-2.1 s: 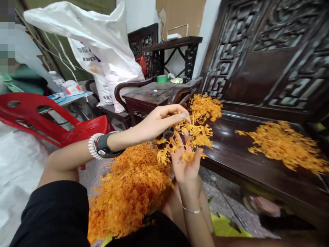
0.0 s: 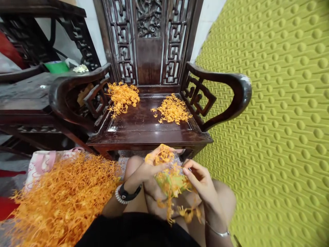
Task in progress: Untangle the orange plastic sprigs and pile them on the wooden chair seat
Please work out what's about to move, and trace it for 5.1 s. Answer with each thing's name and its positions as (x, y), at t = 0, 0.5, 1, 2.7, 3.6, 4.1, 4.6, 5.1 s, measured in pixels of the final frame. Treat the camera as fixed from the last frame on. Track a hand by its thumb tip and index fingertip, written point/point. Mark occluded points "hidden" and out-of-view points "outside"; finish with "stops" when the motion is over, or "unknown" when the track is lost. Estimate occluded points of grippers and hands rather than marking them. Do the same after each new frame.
orange plastic sprig: (172, 182) (166, 186) (172, 173) (165, 195) (170, 216) (183, 206) (201, 201) (203, 208)
small orange plastic floret cluster: hidden hidden hidden hidden (96, 161) (160, 132) (173, 121) hidden
left hand: (174, 164)/(175, 152) (147, 143)/(148, 146) (117, 136)/(124, 150) (169, 164)/(175, 173) (96, 143)/(104, 164) (155, 114)/(161, 131) (167, 107)/(174, 114) unknown
right hand: (179, 167)/(183, 173) (176, 178)/(182, 187) (206, 171)/(200, 183) (171, 187)/(171, 165) (175, 208)/(169, 203) (203, 176)/(200, 182) (219, 177)/(215, 182) (225, 179)/(219, 182)

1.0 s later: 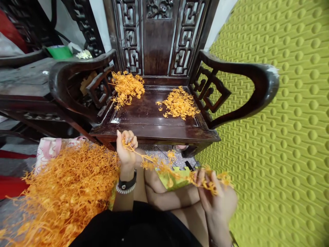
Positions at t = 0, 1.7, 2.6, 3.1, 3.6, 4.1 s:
orange plastic sprig: (175, 172) (166, 194) (170, 215) (185, 206) (204, 202) (204, 209)
small orange plastic floret cluster: hidden hidden (97, 154) (165, 128) (179, 117) hidden
left hand: (119, 129)/(126, 144) (173, 163)/(178, 172) (97, 136)/(105, 158) (161, 108)/(165, 127) (174, 101)/(181, 109) unknown
right hand: (212, 173)/(204, 184) (173, 186)/(174, 163) (176, 207)/(170, 201) (209, 178)/(204, 183) (226, 180)/(220, 184) (232, 183)/(224, 185)

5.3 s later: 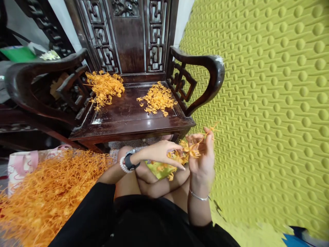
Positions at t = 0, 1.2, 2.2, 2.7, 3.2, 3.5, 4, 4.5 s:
orange plastic sprig: (185, 152) (170, 174) (164, 174) (162, 181) (166, 182) (165, 169) (181, 153) (169, 156)
small orange plastic floret piece: hidden hidden hidden hidden (144, 144) (174, 137) (176, 113) hidden
left hand: (185, 161)/(183, 156) (173, 153)/(173, 160) (173, 161)/(167, 172) (165, 159)/(160, 170) (150, 141)/(151, 163) (174, 130)/(174, 138) (174, 118)/(178, 116) (172, 156)/(174, 150)
right hand: (209, 132)/(203, 129) (175, 143)/(176, 143) (166, 145)/(168, 148) unknown

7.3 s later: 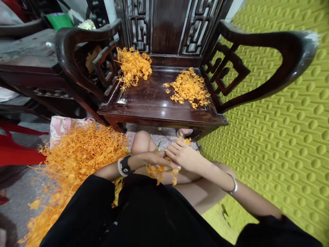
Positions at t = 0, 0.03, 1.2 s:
orange plastic sprig: (166, 168) (167, 169) (171, 194)
right hand: (167, 156)/(171, 157) (168, 155)/(172, 157) (175, 178)/(184, 187)

